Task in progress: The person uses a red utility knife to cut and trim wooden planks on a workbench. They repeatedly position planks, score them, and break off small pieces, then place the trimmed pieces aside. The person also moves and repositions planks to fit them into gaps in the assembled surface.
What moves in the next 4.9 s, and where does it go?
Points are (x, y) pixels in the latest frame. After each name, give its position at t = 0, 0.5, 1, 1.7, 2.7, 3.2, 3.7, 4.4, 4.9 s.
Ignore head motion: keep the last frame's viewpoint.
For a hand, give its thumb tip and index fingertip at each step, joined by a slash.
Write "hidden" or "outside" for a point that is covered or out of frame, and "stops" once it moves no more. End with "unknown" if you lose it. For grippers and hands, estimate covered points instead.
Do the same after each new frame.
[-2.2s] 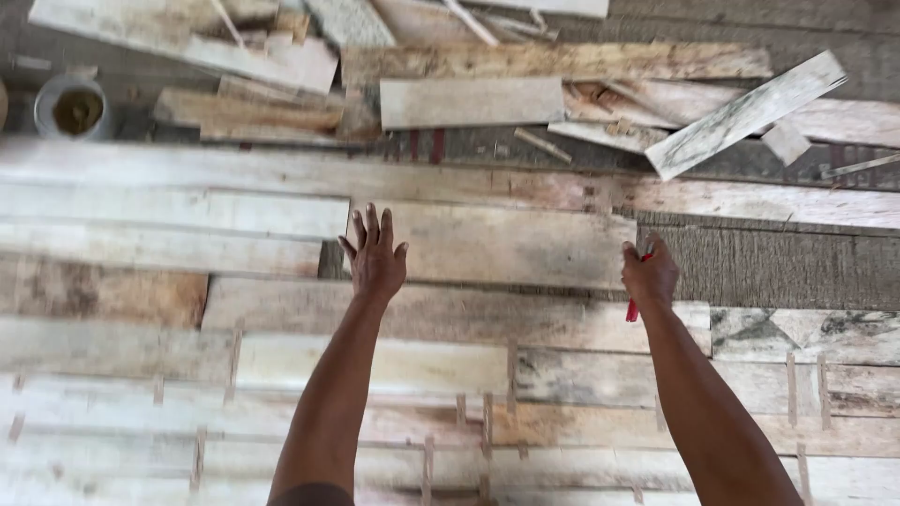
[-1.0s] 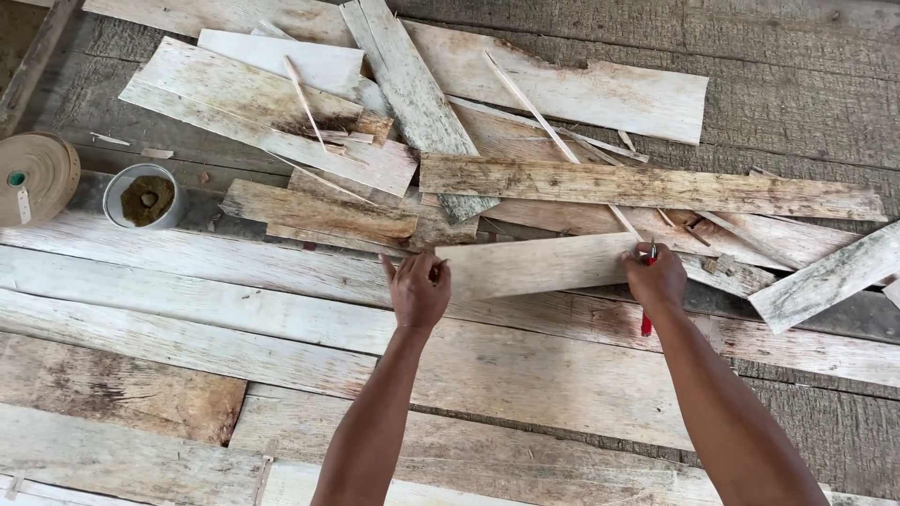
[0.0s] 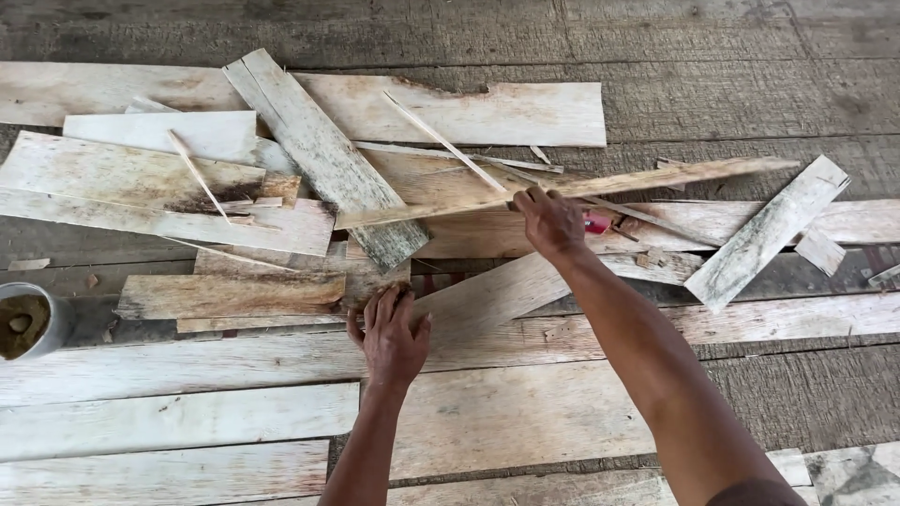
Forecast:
red utility knife: (593, 224) (630, 242) (730, 492) outside outside (868, 443) (892, 427) outside outside
short pale rectangular plank: (492, 298) (473, 306) stops
long yellowish-brown plank: (565, 191) (619, 265) (675, 430) outside outside outside outside outside outside
left hand: (425, 313)/(410, 296) (368, 331)/(313, 329) (394, 476)/(398, 464) outside (692, 488)/(666, 459) (743, 423)/(708, 387) (750, 411)/(708, 371) (747, 412)/(703, 373) (739, 416)/(698, 374)
right hand: (528, 207)/(520, 205) (541, 259)/(522, 251) (638, 430)/(631, 396) outside outside outside/(885, 392) (893, 368)/(882, 379) outside/(894, 377) outside

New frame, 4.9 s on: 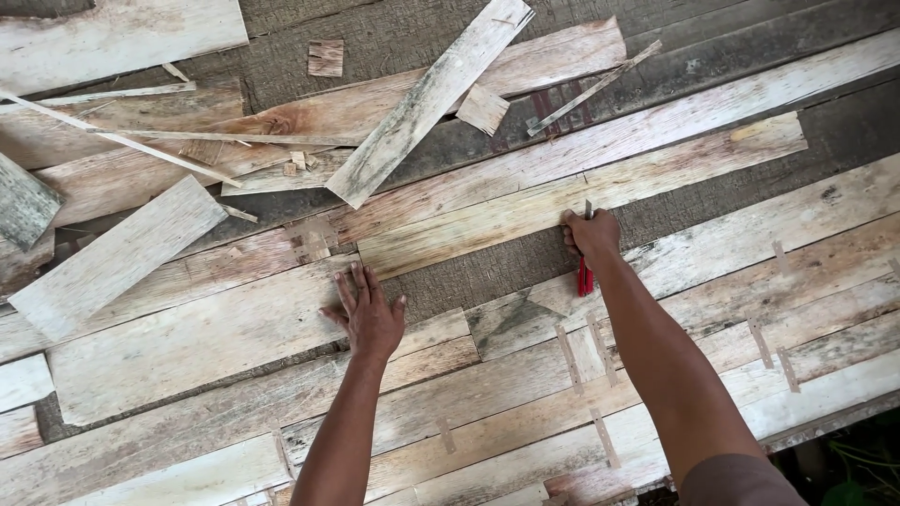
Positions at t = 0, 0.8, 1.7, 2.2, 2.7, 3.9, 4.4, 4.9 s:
red utility knife: (585, 264) (582, 259) (571, 280) (557, 285) (559, 284) (414, 325) (354, 275) (353, 252)
long yellowish-brown plank: (585, 195) (595, 187) (579, 195) (551, 200) (559, 198) (534, 206) stops
left hand: (403, 297)/(367, 268) (405, 295)/(371, 268) (381, 315)/(370, 271) (395, 299)/(375, 255) (345, 282)/(335, 256) (348, 296)/(325, 262) (351, 300)/(326, 264) (350, 303)/(315, 263)
right hand: (571, 212)/(575, 224) (568, 211)/(577, 213) (536, 240)/(562, 218) (509, 229)/(543, 196) (507, 232)/(542, 199) (395, 290)/(391, 297) (341, 283)/(349, 265) (355, 268)/(351, 249)

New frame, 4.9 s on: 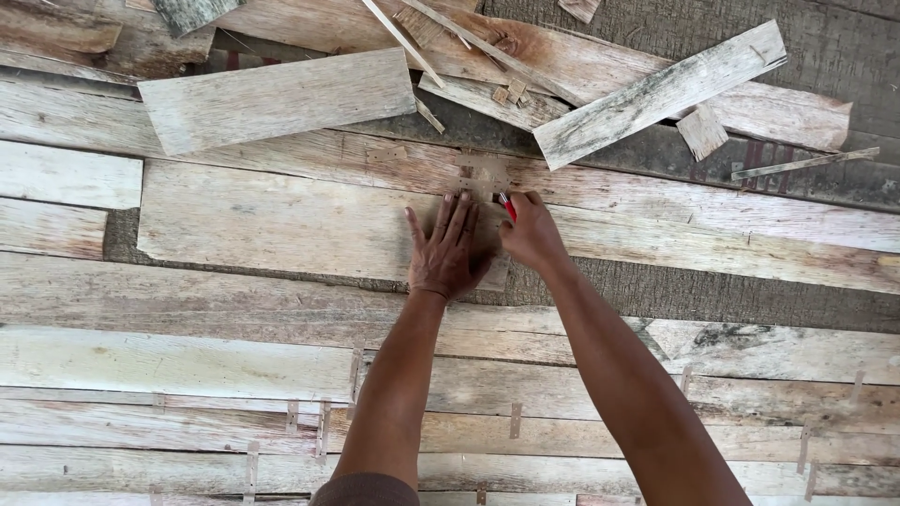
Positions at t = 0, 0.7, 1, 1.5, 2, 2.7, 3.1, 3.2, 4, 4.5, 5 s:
red utility knife: (509, 209) (511, 203) (527, 214) (523, 265) (501, 268) (510, 264) (488, 259) (489, 259) (487, 276) (490, 279) (493, 282)
left hand: (488, 259)/(475, 203) (486, 255)/(477, 202) (488, 253)/(477, 201) (489, 252)/(476, 205) (484, 252)/(473, 206) (483, 247)/(484, 209) (468, 249)/(479, 204) stops
right hand: (505, 225)/(505, 204) (500, 230)/(512, 213) (509, 237)/(520, 217) (504, 253)/(514, 253) (494, 273)/(506, 253) (503, 262)/(506, 272) (483, 231)/(487, 241) (483, 228)/(488, 238) (475, 239)/(484, 244) stops

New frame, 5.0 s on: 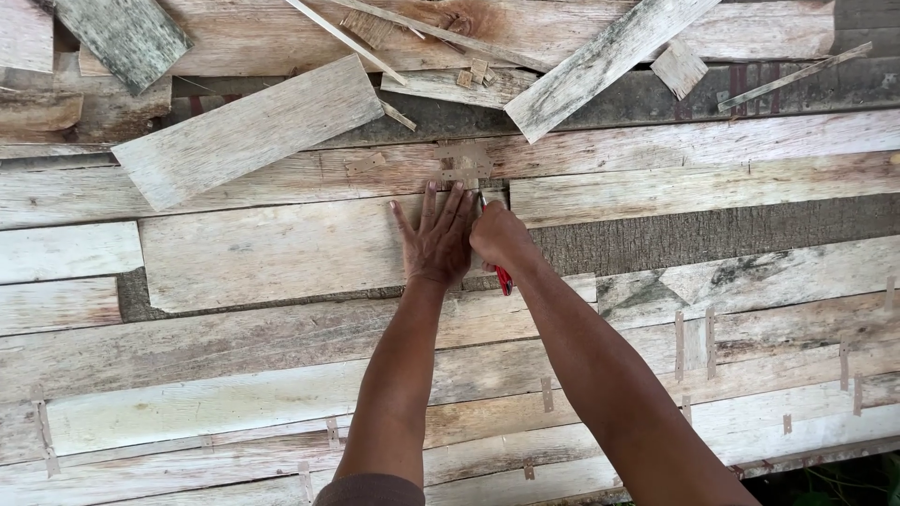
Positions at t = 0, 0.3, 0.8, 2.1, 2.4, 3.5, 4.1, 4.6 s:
red utility knife: (498, 264) (499, 266) (499, 264) (543, 194) (542, 194) (568, 185) (592, 195) (527, 196)
long yellowish-brown plank: (706, 188) (706, 188) (706, 188) (706, 188) (706, 188) (706, 188) (728, 190) (731, 193)
left hand: (465, 241)/(469, 193) (466, 241)/(470, 193) (466, 240)/(471, 194) (472, 227)/(474, 188) stops
right hand: (473, 226)/(482, 232) (475, 225)/(483, 232) (477, 224)/(485, 232) (514, 194)/(503, 180) (512, 195)/(507, 186) (535, 194)/(530, 184) (559, 203)/(564, 199) (512, 202)/(514, 183)

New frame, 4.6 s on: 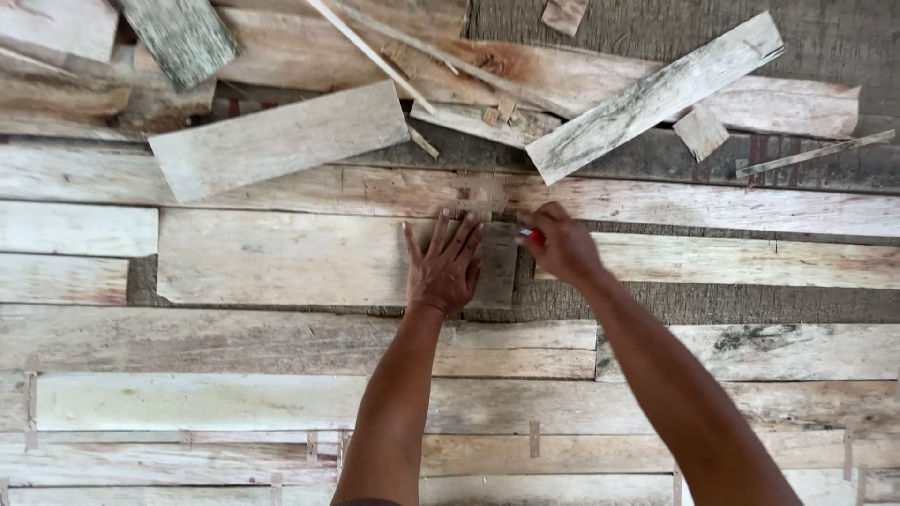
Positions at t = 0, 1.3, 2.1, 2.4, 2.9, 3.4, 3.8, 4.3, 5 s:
red utility knife: (533, 236) (569, 177) (596, 264) (592, 265) (593, 262) (708, 314) (735, 285) (727, 294) (734, 288)
long yellowish-brown plank: (724, 261) (724, 261) (744, 261) (737, 258) (745, 253) (722, 249) (704, 241) (714, 244) (718, 243)
tiny pale wood sliver: hidden (565, 129) (527, 70) stops
left hand: (479, 258)/(483, 224) (480, 263)/(482, 223) (489, 275)/(482, 222) (486, 274)/(480, 221) (489, 271)/(482, 222) (546, 278)/(552, 232) (546, 257)/(555, 224) (545, 259)/(547, 226) (542, 264)/(554, 238)
right hand: (517, 240)/(521, 222) (547, 155)/(558, 125) (579, 284)/(583, 235) (580, 278)/(578, 232) (570, 269)/(558, 241) (718, 281)/(718, 294) (732, 261)/(730, 269) (718, 264)/(728, 277) (721, 265)/(755, 268)

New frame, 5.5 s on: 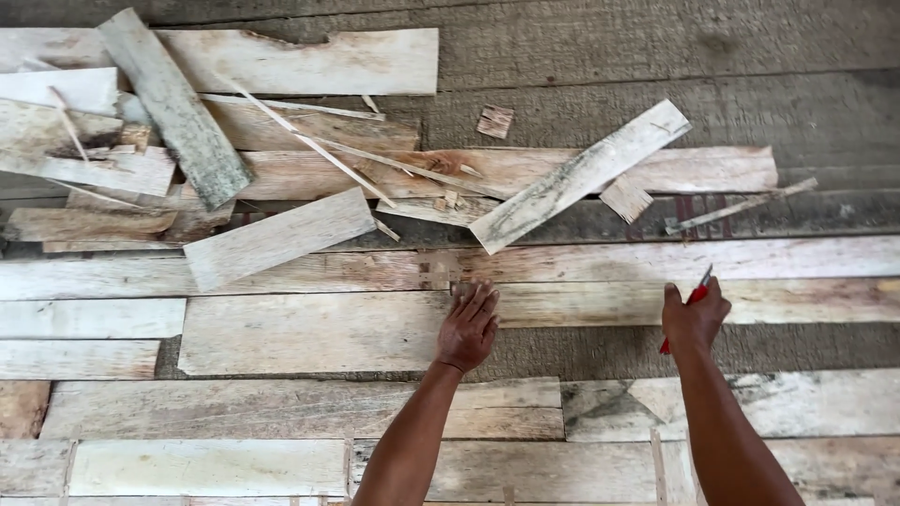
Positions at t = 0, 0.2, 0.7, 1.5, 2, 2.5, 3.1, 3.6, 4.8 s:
red utility knife: (689, 304) (663, 237) (632, 216) (382, 186) (381, 174) (378, 161) (425, 309) (488, 466) (483, 460)
small tan wood chip: (451, 200) (451, 200) (451, 200) hidden hidden (360, 162) (388, 302) (454, 434) (457, 412)
left hand: (497, 315)/(499, 291) (452, 296)/(443, 268) (432, 289)/(416, 262) (348, 270)/(336, 249) (347, 271)/(336, 251) (348, 271)/(339, 252) (376, 300)/(387, 291) (441, 429)/(447, 423) (430, 402)/(426, 387)
right hand: (666, 286)/(713, 281) (639, 242)/(674, 220) (615, 217)/(637, 209) (371, 189)/(377, 172) (368, 178)/(385, 175) (365, 179)/(379, 165) (412, 311)/(407, 305) (460, 433)/(468, 425) (467, 419)/(477, 412)

